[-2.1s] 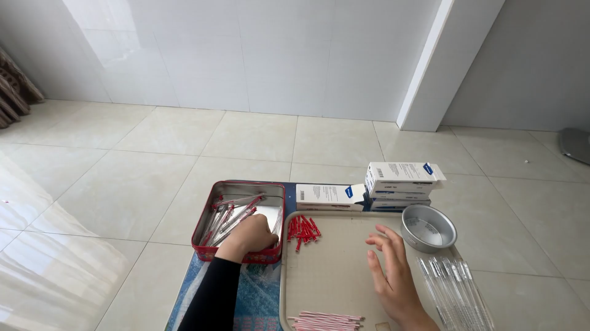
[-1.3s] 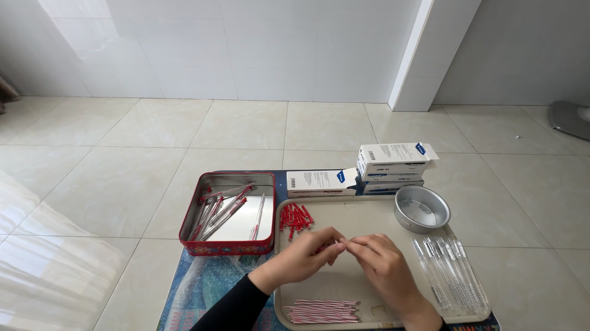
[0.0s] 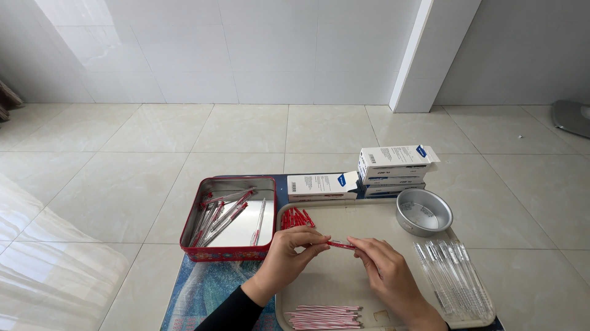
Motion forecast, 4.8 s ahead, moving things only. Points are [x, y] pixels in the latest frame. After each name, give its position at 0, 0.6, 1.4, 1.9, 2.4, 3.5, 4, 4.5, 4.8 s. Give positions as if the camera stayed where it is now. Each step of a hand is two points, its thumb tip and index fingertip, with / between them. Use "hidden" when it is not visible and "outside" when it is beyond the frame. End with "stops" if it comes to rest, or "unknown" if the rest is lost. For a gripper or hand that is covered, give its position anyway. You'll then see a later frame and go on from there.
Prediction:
clear pen barrel: [362, 250] [362, 252] [363, 247] [365, 244] [358, 241] [465, 290] hidden hidden hidden
clear pen barrel: [260, 222] [260, 222] [260, 222] [260, 222] [260, 222] [260, 222] [260, 222] [243, 197] [342, 270]
red pen clicker: [339, 245] [339, 245] [335, 240] [293, 220] hidden hidden hidden hidden hidden
thin red pen refill: hidden hidden hidden hidden [328, 257] [331, 310] hidden hidden hidden
left hand: [329, 249]/[332, 240] [328, 247]/[331, 241] [326, 239]/[327, 242] [296, 221]/[289, 225] [328, 263]/[334, 254] [302, 309]/[308, 306] [257, 235]/[250, 234] [240, 209]/[235, 218] [332, 268]/[326, 264]
right hand: [358, 256]/[347, 239] [359, 257]/[345, 238] [360, 250]/[349, 239] [360, 248]/[352, 238] [369, 250]/[341, 249] [451, 274]/[455, 281] [427, 261]/[439, 257] [375, 251]/[379, 242] [342, 274]/[337, 256]

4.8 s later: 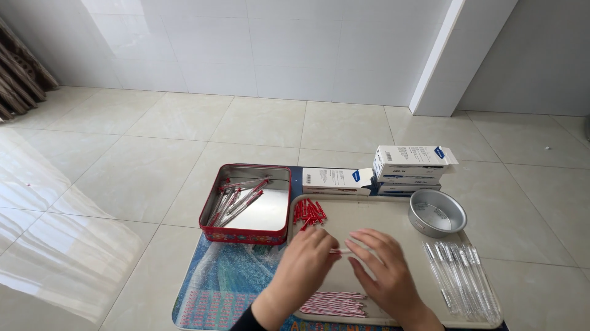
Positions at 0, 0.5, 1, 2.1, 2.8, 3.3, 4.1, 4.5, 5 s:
clear pen barrel: [352, 250] [365, 253] [366, 255] [364, 245] [369, 248] [372, 242] [391, 260] [441, 210] [474, 266]
red pen clicker: [336, 251] [339, 252] [341, 254] [317, 243] hidden hidden hidden hidden hidden
thin red pen refill: hidden hidden hidden hidden [337, 247] [339, 256] [345, 262] [336, 257] [334, 273]
left hand: [340, 255]/[335, 251] [328, 257]/[327, 250] [328, 259]/[328, 253] [302, 239]/[302, 252] [325, 245]/[333, 234] [329, 266]/[336, 264] [327, 267]/[332, 261] [317, 265]/[321, 257] [314, 272]/[322, 265]
right hand: [351, 260]/[346, 243] [353, 259]/[350, 245] [352, 261]/[350, 242] [357, 253]/[354, 240] [361, 254]/[358, 246] [376, 242]/[363, 246] [374, 260]/[368, 263] [429, 210]/[438, 217] [465, 260]/[468, 252]

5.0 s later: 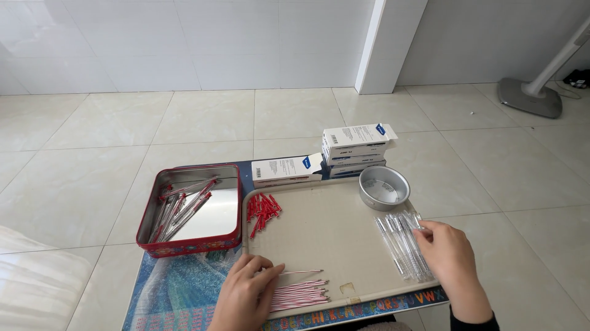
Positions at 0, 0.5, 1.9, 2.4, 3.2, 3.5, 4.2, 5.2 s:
clear pen barrel: hidden hidden [320, 250] [322, 247] [321, 250] [322, 248] [318, 244] [353, 223]
red pen clicker: hidden hidden [300, 244] [296, 244] [296, 247] [295, 245] [259, 206] hidden
left hand: [276, 276]/[284, 267] [290, 280]/[280, 270] [305, 250]/[305, 243] [288, 252]/[288, 243] [287, 250]/[286, 256] [281, 245]/[279, 258] [252, 216]/[256, 213] [268, 264]/[272, 259]
right hand: [417, 233]/[419, 224] [390, 222]/[388, 227] [308, 246]/[300, 236] [309, 253]/[302, 237] [308, 256]/[301, 243] [308, 252]/[303, 242] [311, 247]/[308, 241] [350, 231]/[341, 221]

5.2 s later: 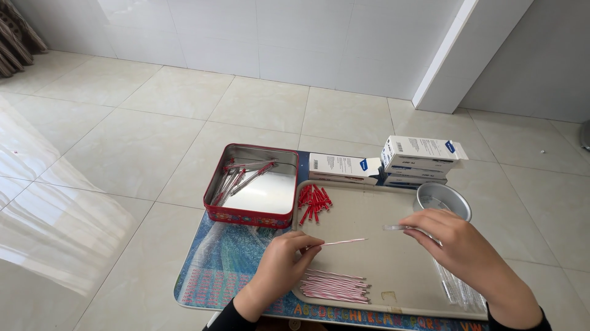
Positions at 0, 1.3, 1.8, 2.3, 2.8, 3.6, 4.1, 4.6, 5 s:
clear pen barrel: [253, 177] [253, 177] [256, 181] [363, 228] [364, 241] [368, 235] stops
red pen clicker: hidden hidden [267, 170] [373, 206] [347, 230] [345, 231] [346, 233] [346, 230] [329, 221]
thin red pen refill: [337, 242] [339, 261] stops
left hand: [319, 248]/[322, 245] [264, 188]/[266, 181] [249, 188]/[244, 184] [359, 245]/[352, 245] [337, 229]/[340, 222] [336, 234]/[338, 227] [336, 236]/[337, 230] [333, 231]/[333, 234] [315, 215]/[315, 228]
right hand: [408, 237]/[400, 225] [436, 237]/[434, 236] [381, 232]/[382, 230] [361, 236]/[360, 221] [356, 243]/[351, 216] [357, 239]/[357, 228] [355, 242]/[355, 229] [362, 238]/[359, 231] [361, 235]/[361, 227]

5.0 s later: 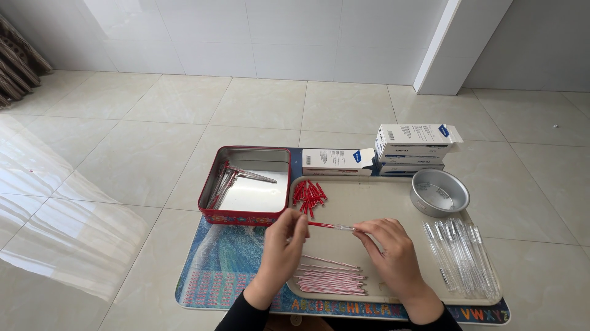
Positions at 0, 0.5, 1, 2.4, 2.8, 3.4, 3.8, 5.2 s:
clear pen barrel: [363, 234] [362, 239] [364, 232] [471, 261] hidden hidden hidden hidden
clear pen barrel: [254, 177] [254, 177] [254, 177] [254, 177] [254, 177] [307, 190] [347, 199] [370, 207]
red pen clicker: [320, 224] [308, 196] hidden hidden hidden hidden hidden hidden
thin red pen refill: hidden hidden [331, 246] [337, 270] hidden hidden hidden hidden
left hand: [305, 219]/[306, 232] [300, 215]/[308, 207] [328, 252]/[335, 248] [330, 271]/[330, 270] [332, 268]/[330, 265] [244, 168]/[249, 172] [343, 207]/[340, 204] [329, 198]/[329, 203]
right hand: [355, 236]/[354, 228] [353, 241]/[353, 236] [369, 237]/[352, 234] [465, 244]/[474, 254] [448, 232]/[449, 238] [359, 207]/[362, 209] [343, 208]/[339, 190] [355, 206]/[352, 202]

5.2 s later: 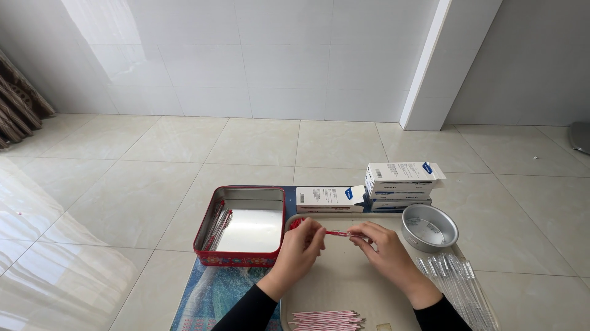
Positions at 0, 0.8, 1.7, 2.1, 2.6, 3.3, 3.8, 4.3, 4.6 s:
clear pen barrel: [363, 239] [362, 230] [394, 224] [375, 247] [404, 246] [486, 242] [476, 278] hidden hidden
thin red pen refill: hidden hidden [347, 238] [345, 245] [363, 251] [348, 244] [332, 290] hidden hidden
left hand: [325, 231]/[324, 237] [330, 254]/[336, 243] [328, 248]/[329, 247] [328, 249]/[331, 249] [341, 258]/[347, 254] [330, 249]/[330, 250] [313, 289]/[317, 290] [296, 280]/[313, 278] [242, 213]/[238, 209]
right hand: [350, 239]/[346, 235] [363, 239]/[349, 240] [395, 229]/[381, 226] [359, 249]/[359, 242] [383, 250]/[385, 254] [485, 247]/[480, 244] [468, 269]/[473, 277] [463, 250]/[468, 257] [381, 250]/[384, 241]

